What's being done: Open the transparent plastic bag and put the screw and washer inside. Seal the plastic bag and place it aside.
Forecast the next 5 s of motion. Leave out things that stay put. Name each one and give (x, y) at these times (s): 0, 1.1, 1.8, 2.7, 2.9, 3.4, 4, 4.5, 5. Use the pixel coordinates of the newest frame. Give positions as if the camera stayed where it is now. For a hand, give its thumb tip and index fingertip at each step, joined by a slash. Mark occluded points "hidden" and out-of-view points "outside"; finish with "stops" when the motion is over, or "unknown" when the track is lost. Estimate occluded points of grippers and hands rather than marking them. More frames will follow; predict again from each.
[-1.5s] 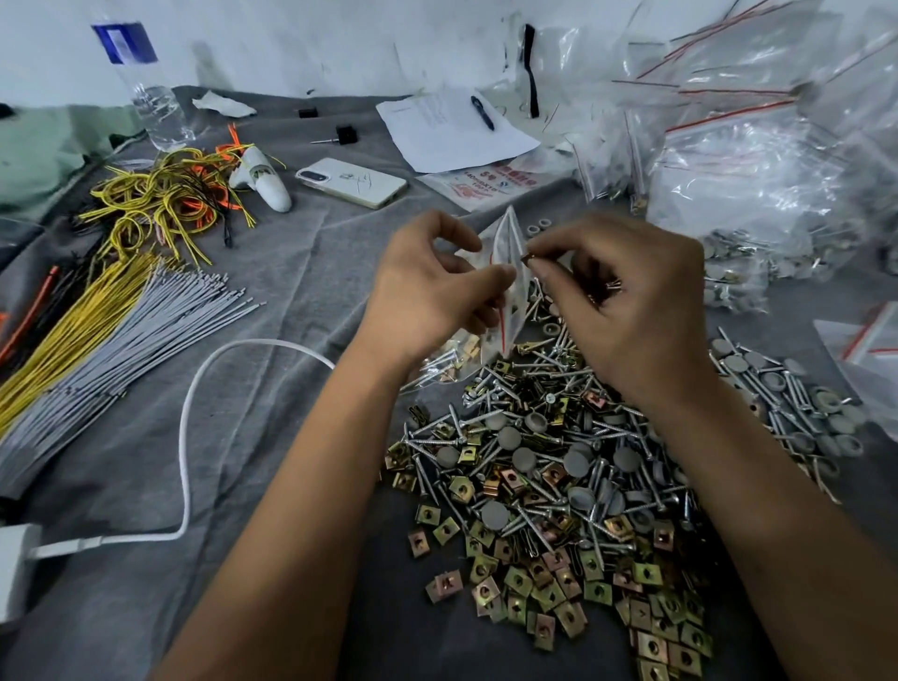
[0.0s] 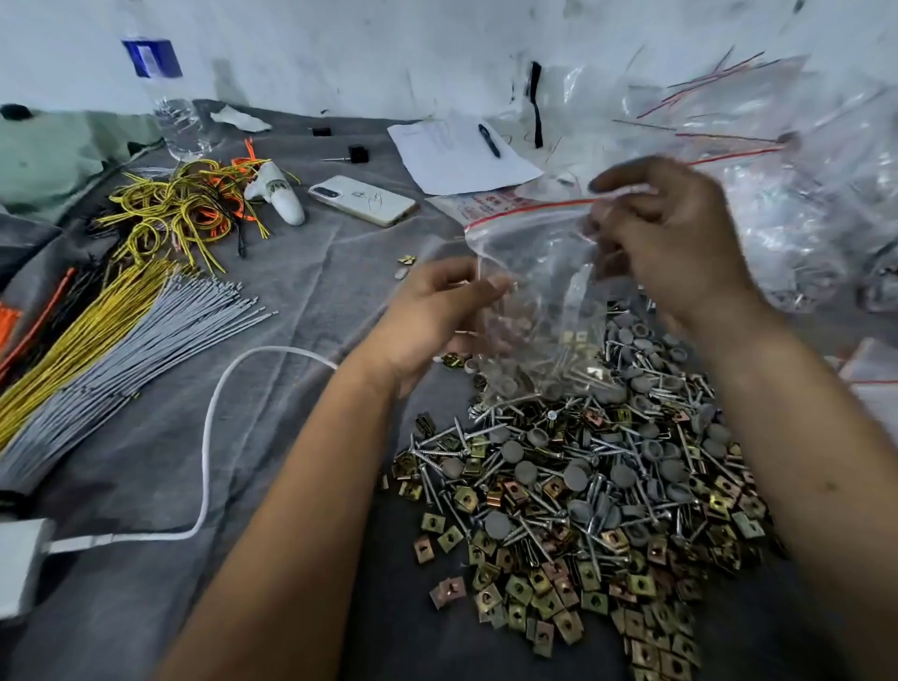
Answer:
clear zip bag filled with screws and washers: (540, 298) (525, 347) (526, 350) (527, 344) (530, 349) (529, 349) (530, 350) (532, 348) (559, 321)
left hand: (502, 287)/(510, 292) (523, 302)/(514, 300) (519, 304)/(512, 305) (502, 298)/(497, 300) (517, 304)/(509, 304) (509, 306)/(508, 301) (514, 308)/(506, 300) (504, 310)/(498, 305) (567, 286)/(552, 260)
right hand: (597, 207)/(594, 187) (537, 296)/(538, 287) (543, 299)/(549, 292) (565, 282)/(566, 283) (549, 294)/(556, 289) (545, 302)/(549, 292) (547, 303)/(548, 296) (549, 303)/(554, 297) (575, 246)/(580, 245)

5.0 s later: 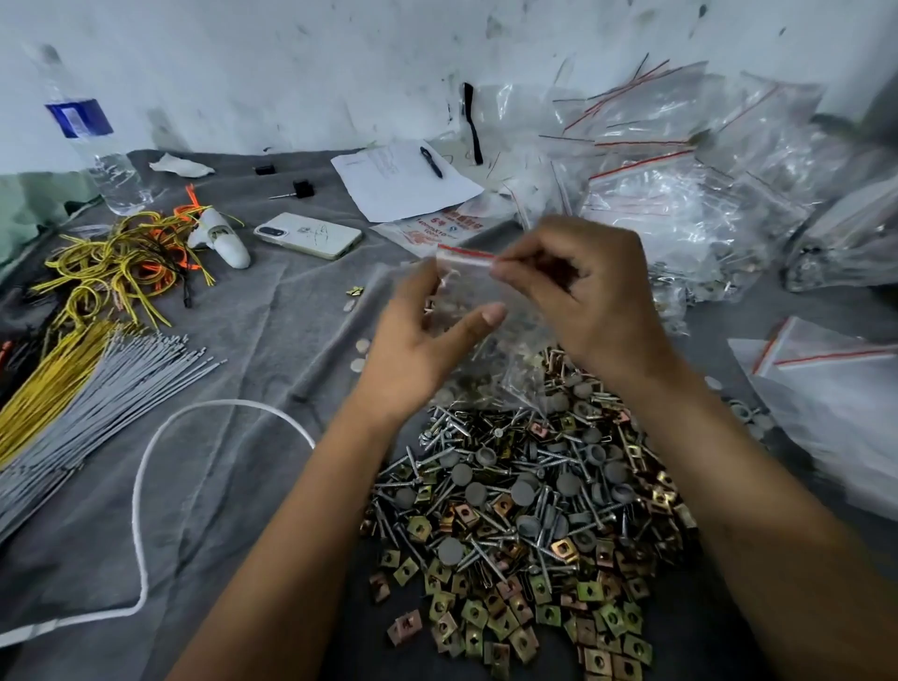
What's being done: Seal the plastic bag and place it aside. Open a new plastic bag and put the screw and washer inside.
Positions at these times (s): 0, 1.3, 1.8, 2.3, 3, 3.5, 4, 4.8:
clear zip bag filled with screws and washers: (498, 337) (636, 258) (659, 265) stops
clear zip bag with red seal strip: hidden outside outside (320, 203) (455, 310) (465, 330) (459, 328) (459, 316)
left hand: (496, 306)/(481, 281) (764, 268)/(719, 220) (785, 222)/(804, 224) (253, 213)/(259, 227) (482, 339)/(473, 319) (495, 347)/(489, 351) (475, 337)/(479, 344) (486, 359)/(484, 353)
right hand: (495, 269)/(501, 267) (791, 384)/(845, 382) (841, 203)/(819, 222) (523, 258)/(513, 283) (478, 302)/(485, 326) (483, 299)/(498, 345) (485, 315)/(486, 343) (489, 329)/(492, 350)

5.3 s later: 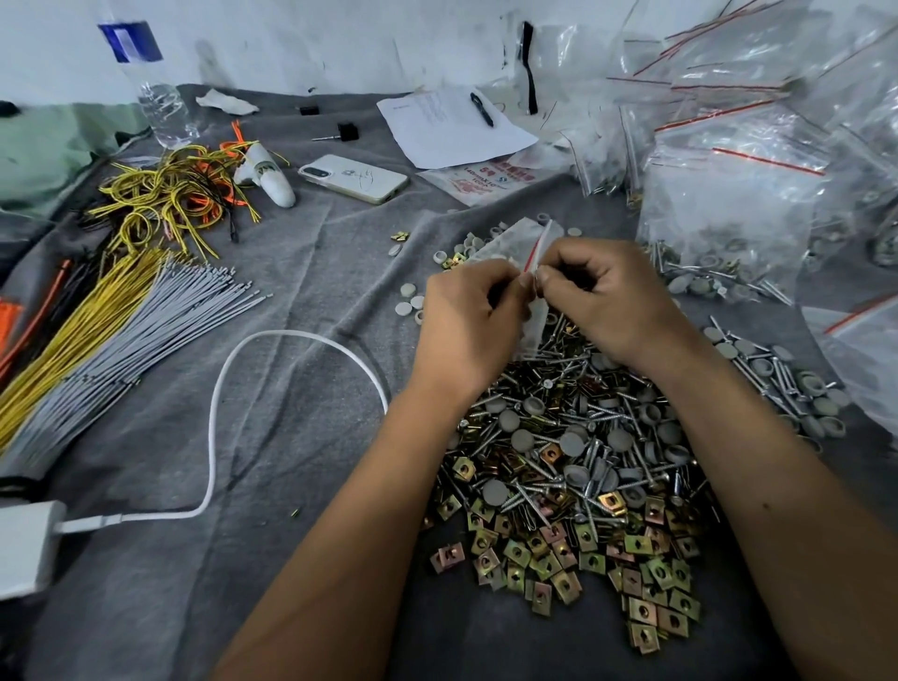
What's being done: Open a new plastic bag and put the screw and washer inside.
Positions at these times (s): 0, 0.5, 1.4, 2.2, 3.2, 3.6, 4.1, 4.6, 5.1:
clear zip bag with red seal strip: (516, 267) (517, 228) (410, 275) (437, 260) (413, 257) (440, 254) (495, 289) stops
left hand: (520, 275)/(521, 309) (496, 265)/(497, 272) (432, 290)/(437, 283) (399, 233)/(407, 237) (390, 257)/(398, 246) (426, 266)/(407, 255) (473, 268)/(459, 293) (471, 266)/(453, 295) (474, 268)/(453, 299)
right hand: (537, 274)/(538, 296) (539, 244)/(552, 277) (514, 301)/(514, 284) (458, 295)/(454, 272) (444, 316)/(445, 298) (520, 290)/(519, 287) (508, 293)/(512, 275) (538, 251)/(557, 220) (529, 262)/(532, 240)

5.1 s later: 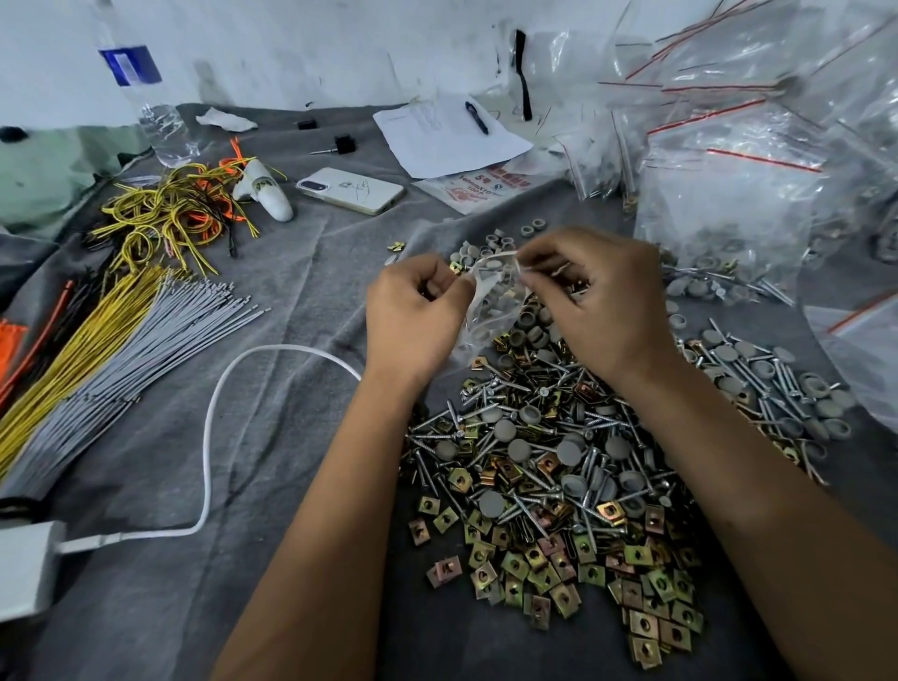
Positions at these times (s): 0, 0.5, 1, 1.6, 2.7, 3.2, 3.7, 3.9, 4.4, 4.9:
clear zip bag with red seal strip: (485, 299) (453, 286) (478, 295) (485, 296) (429, 289) (434, 288) (475, 291) (492, 294) (458, 283) (442, 275)
small silver screw: hidden hidden hidden hidden hidden hidden (530, 239) (500, 269) hidden hidden
left hand: (468, 278)/(448, 308) (422, 277)/(416, 302) (458, 280)/(448, 305) (463, 286)/(448, 308) (386, 282)/(389, 284) (397, 284)/(399, 287) (440, 278)/(444, 282) (466, 287)/(467, 293) (423, 273)/(429, 279) (405, 269)/(411, 275)
right hand: (522, 270)/(525, 248) (506, 321)/(515, 306) (516, 279)/(517, 254) (531, 258)/(530, 247) (514, 321)/(516, 309) (511, 336)/(508, 324) (541, 262)/(537, 242) (516, 279)/(515, 257) (574, 259)/(586, 226) (504, 297)/(498, 277)

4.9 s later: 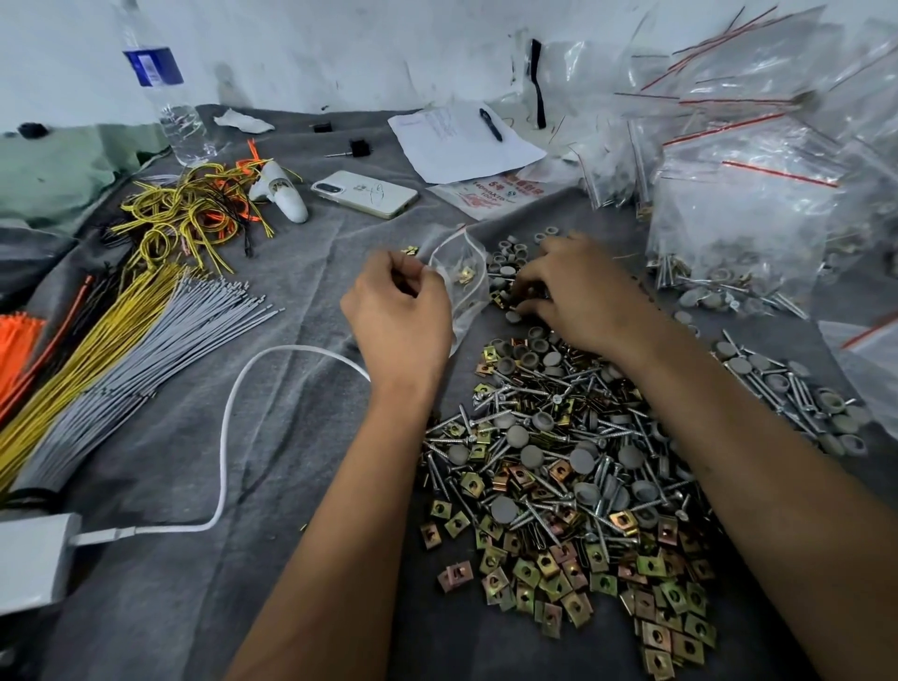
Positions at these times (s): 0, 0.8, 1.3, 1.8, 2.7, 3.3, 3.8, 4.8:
clear zip bag with red seal strip: (457, 281) (477, 285) (471, 283) (467, 285) (474, 284) (469, 285) (465, 283) (472, 285)
left hand: (420, 274)/(426, 280) (450, 282)/(455, 289) (435, 279)/(444, 282) (427, 277)/(436, 283) (436, 280)/(443, 285) (430, 278)/(440, 281) (426, 277)/(434, 282) (434, 279)/(443, 284)
right hand: (517, 304)/(511, 284) (500, 287)/(486, 261) (514, 308)/(519, 300) (520, 331)/(511, 326) (518, 283)/(514, 275) (514, 314)/(542, 307) (543, 286)/(529, 286) (513, 240)/(518, 240)

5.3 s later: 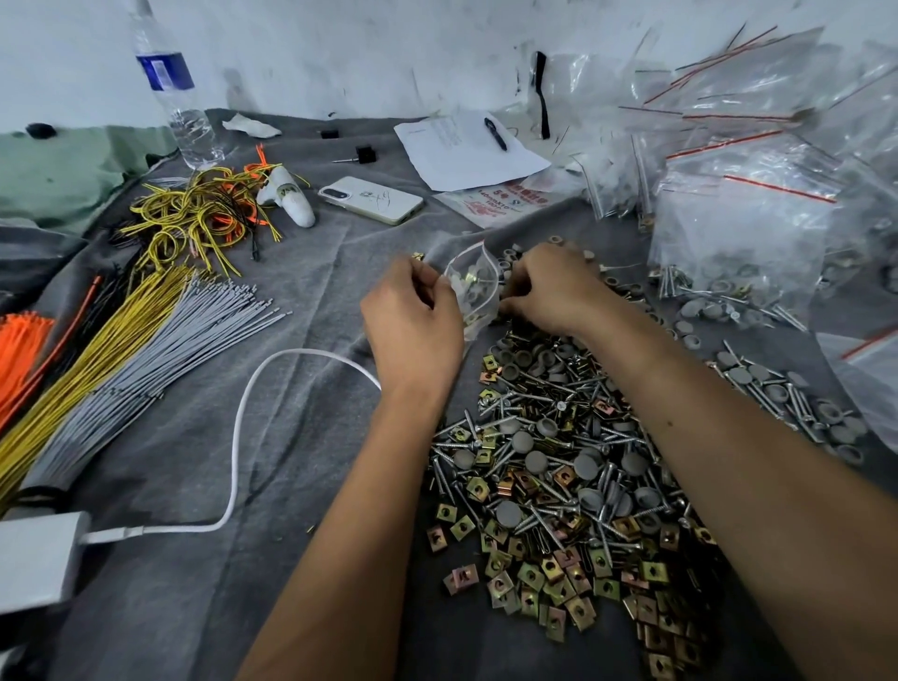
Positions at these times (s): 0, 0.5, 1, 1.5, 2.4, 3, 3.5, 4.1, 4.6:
clear zip bag with red seal strip: (471, 288) (490, 292) (475, 289) (482, 292) (492, 291) (495, 306) (500, 302) stops
left hand: (432, 283)/(438, 290) (453, 286)/(459, 291) (434, 284)/(442, 289) (445, 285)/(451, 291) (454, 289)/(462, 294) (458, 302)/(462, 309) (466, 303)/(469, 308) stops
right hand: (495, 300)/(504, 295) (502, 265)/(507, 261) (520, 366)/(517, 357) (535, 385)/(530, 373) (519, 358)/(502, 346) (512, 294)/(523, 272) (494, 424)/(503, 416) (481, 414)/(488, 412) (496, 418)/(498, 402)

